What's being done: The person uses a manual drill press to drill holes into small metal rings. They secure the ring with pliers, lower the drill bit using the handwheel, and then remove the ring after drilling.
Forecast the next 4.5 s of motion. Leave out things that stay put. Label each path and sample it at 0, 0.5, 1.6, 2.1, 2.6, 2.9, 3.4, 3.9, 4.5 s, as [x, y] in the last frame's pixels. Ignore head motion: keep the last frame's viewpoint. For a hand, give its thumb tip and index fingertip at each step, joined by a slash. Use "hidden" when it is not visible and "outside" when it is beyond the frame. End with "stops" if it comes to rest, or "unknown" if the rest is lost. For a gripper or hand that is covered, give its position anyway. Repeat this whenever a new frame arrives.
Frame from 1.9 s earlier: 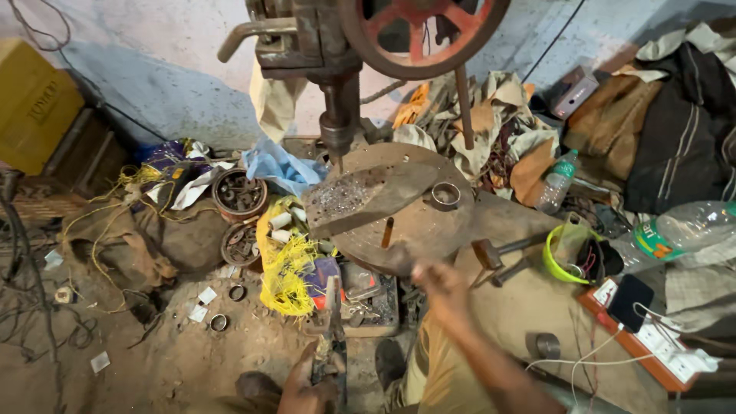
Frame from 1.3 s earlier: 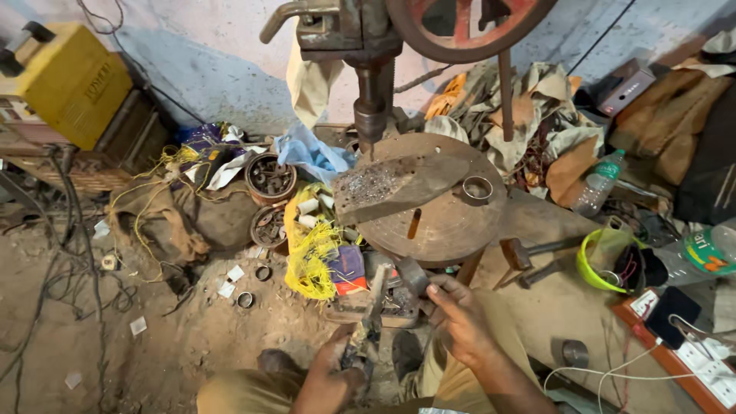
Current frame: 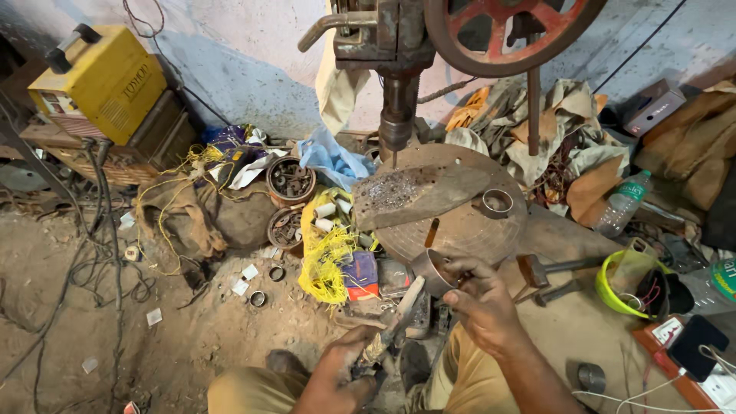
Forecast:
small metal ring: [435, 273] [444, 279] [428, 267] [426, 280] [425, 273] [420, 261] [409, 206] [393, 180] [389, 177]
metal pliers: [388, 334] [381, 333] [383, 329] [383, 319] [391, 316] [392, 307] [385, 253] [377, 221] [376, 218]
left hand: [365, 383]/[366, 343] [365, 381]/[364, 336] [370, 377]/[365, 330] [376, 374]/[372, 330] [415, 375]/[400, 315] [416, 353]/[402, 306] [415, 283]/[401, 260] [404, 241]/[396, 233] [403, 236]/[393, 228]
right hand: [449, 297]/[450, 269] [439, 310]/[477, 249] [425, 293]/[460, 225] [430, 287]/[442, 241] [433, 279]/[437, 254] [450, 285]/[453, 260] [549, 213]/[560, 189] [612, 19]/outside outside

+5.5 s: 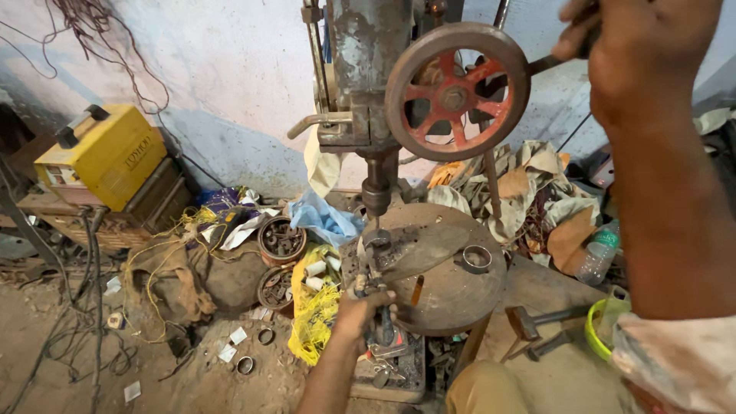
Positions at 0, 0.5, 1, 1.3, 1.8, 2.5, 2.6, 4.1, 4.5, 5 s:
drill press feed lever: [554, 60] [548, 97] [547, 103] [548, 93] [551, 85] [550, 88] [550, 88] [526, 163] [524, 162] [523, 156]
right hand: outside/[583, 2] [596, 31]/[569, 61] [593, 30]/[565, 67] [595, 28]/[575, 62] [602, 23]/[592, 69] [596, 24]/[584, 63] [595, 20]/[585, 63] [596, 191]/[563, 186] [583, 188]/[564, 173] [554, 143]/[531, 146]

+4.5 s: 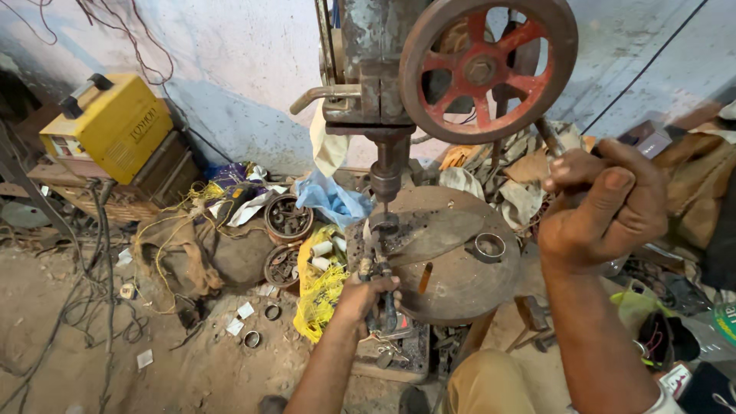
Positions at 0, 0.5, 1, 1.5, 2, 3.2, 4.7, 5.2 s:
drill press feed lever: [552, 140] [551, 133] [546, 144] [545, 155] [544, 154] [549, 156] stops
left hand: [396, 282]/[389, 278] [396, 280]/[389, 274] [394, 281]/[386, 273] [380, 267]/[388, 273] [388, 276]/[391, 267] [391, 273]/[393, 270] stops
right hand: [620, 173]/[597, 155] [589, 119]/[561, 123] [511, 158]/[550, 100] [504, 166]/[512, 154] [518, 155]/[514, 155] [518, 156]/[517, 154] stops

